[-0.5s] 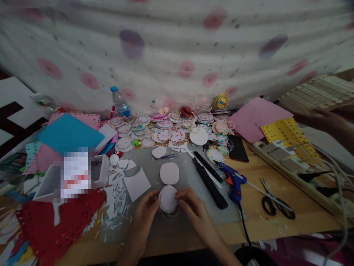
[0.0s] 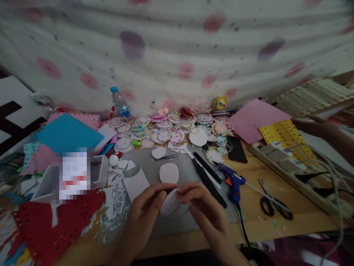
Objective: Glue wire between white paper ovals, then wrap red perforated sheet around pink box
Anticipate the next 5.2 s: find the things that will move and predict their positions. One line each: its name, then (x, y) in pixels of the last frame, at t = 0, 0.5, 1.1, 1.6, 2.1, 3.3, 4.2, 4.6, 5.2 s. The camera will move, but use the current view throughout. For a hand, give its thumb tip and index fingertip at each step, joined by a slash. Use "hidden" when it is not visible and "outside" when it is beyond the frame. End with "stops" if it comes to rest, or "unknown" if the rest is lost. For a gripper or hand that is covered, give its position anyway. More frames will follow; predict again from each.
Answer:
white paper oval with wire loop: (171, 202) (169, 185) (176, 184) (173, 197) (156, 189) (154, 167) (137, 156) (153, 166) (155, 169)
blue hot glue gun: (233, 180) (233, 180) (233, 180) (233, 180) (232, 177) (217, 118) (209, 126) (208, 125) (203, 131)
left hand: (164, 190)/(171, 185) (158, 177)/(169, 167) (172, 182)/(177, 178) (177, 207)/(183, 183) (169, 200)/(162, 176) (159, 152)/(166, 150) (146, 145)/(147, 152) (157, 159)/(156, 164) (155, 163)/(147, 179)
right hand: (192, 204)/(185, 204) (184, 175)/(186, 179) (193, 175)/(201, 186) (225, 190)/(232, 198) (226, 178)/(237, 187) (205, 128)/(211, 122) (199, 137)/(207, 134) (197, 134)/(205, 132) (198, 140)/(205, 138)

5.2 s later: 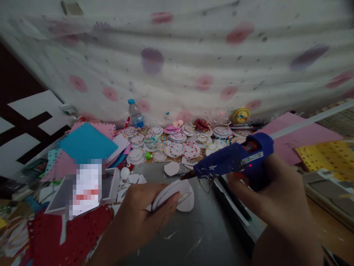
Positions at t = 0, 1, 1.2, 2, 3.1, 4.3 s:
white paper oval with wire loop: (171, 194) (171, 193) (170, 193) (170, 189) (172, 201) (159, 205)
blue hot glue gun: (238, 160) (236, 159) (234, 159) (235, 159) (267, 179) (263, 186)
left hand: (175, 196)/(165, 216) (178, 192)/(167, 213) (177, 191)/(168, 212) (177, 189)/(167, 210) (176, 204)/(173, 215) (165, 196)/(166, 203)
right hand: (231, 172)/(241, 171) (231, 171)/(233, 158) (230, 172)/(232, 158) (232, 171)/(234, 157) (244, 187)/(259, 196) (235, 185)/(243, 175)

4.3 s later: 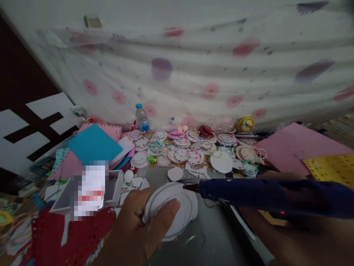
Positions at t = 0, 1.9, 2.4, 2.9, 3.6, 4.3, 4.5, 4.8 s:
white paper oval with wire loop: (168, 209) hidden (176, 204) (174, 203) (175, 203) (177, 201) (176, 201) (177, 204)
blue hot glue gun: (274, 197) (245, 186) (275, 192) (275, 194) (274, 194) (269, 195) (269, 195) (275, 195)
right hand: (245, 194)/(253, 184) (243, 194)/(246, 188) (243, 190)/(250, 186) (244, 190)/(250, 185) (243, 192)/(249, 184) (242, 192)/(247, 187) (242, 192)/(246, 186) (244, 191)/(249, 184)

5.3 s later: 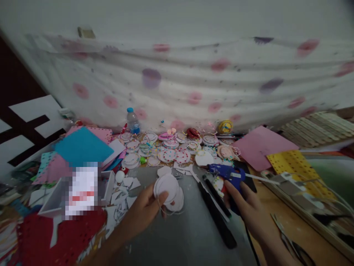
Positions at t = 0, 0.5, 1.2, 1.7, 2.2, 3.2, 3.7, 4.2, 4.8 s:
white paper oval with wire loop: (166, 189) (162, 220) (162, 192) (161, 195) (165, 197) (165, 205) stops
blue hot glue gun: (231, 177) (258, 214) (254, 217) stops
left hand: (171, 191)/(171, 193) (165, 225)/(165, 224) (165, 195)/(167, 193) (163, 199)/(168, 189) (161, 211)/(169, 187) (160, 231)/(168, 192) (158, 230)/(170, 192) (155, 227)/(170, 193) (155, 225)/(170, 193)
right hand: (225, 182)/(228, 194) (259, 217)/(267, 232) (163, 206)/(168, 185) (165, 210)/(170, 190) (166, 218)/(174, 191) (165, 231)/(171, 193) (167, 228)/(170, 193) (168, 227)/(171, 194) (168, 227)/(171, 191)

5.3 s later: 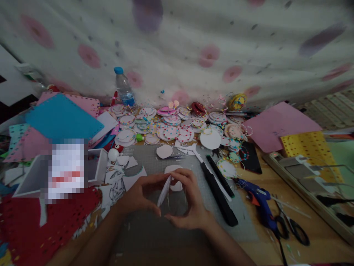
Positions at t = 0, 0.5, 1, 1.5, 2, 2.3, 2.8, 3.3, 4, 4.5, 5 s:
white paper oval with wire loop: (165, 191) (164, 192) (165, 192) (164, 190) (164, 190) (163, 191) (163, 192) (163, 186) (161, 188) (149, 201) (162, 202)
left hand: (156, 221)/(171, 175) (155, 219)/(171, 175) (157, 220)/(170, 175) (157, 220)/(169, 175) (154, 217)/(170, 175) (157, 219)/(170, 176) (152, 219)/(170, 177) (154, 212)/(169, 173) (157, 208)/(166, 174) (155, 223)/(143, 186) (143, 213)/(147, 201)
right hand: (167, 216)/(172, 175) (167, 215)/(171, 175) (167, 214)/(172, 176) (166, 214)/(171, 176) (166, 214)/(170, 176) (165, 214)/(170, 177) (166, 214)/(170, 178) (167, 210)/(174, 171) (169, 208)/(176, 171) (164, 192)/(166, 196) (174, 201)/(177, 209)

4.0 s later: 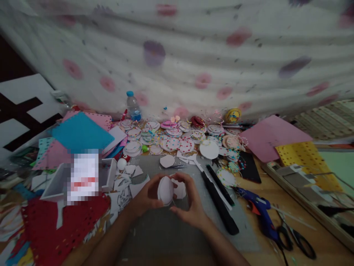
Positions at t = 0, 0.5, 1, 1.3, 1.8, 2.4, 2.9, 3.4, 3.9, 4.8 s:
white paper oval with wire loop: (165, 191) (154, 203) (166, 204) (168, 204) (169, 205) (171, 200) (168, 197) (169, 201) (171, 197) (172, 197)
left hand: (162, 207)/(170, 179) (160, 222)/(149, 190) (150, 212)/(153, 202) (159, 200)/(162, 196) (160, 198)/(164, 199) (165, 194)/(168, 195) (159, 197)/(163, 196) (162, 199)/(164, 198) (165, 198)/(165, 199) (161, 196)/(165, 193)
right hand: (172, 208)/(178, 176) (168, 195)/(170, 200) (177, 203)/(180, 213) (176, 205)/(181, 216) (178, 205)/(179, 215) (179, 201)/(181, 211) (174, 206)/(170, 203) (176, 206)/(179, 214) (178, 203)/(180, 211) (179, 201)/(181, 214)

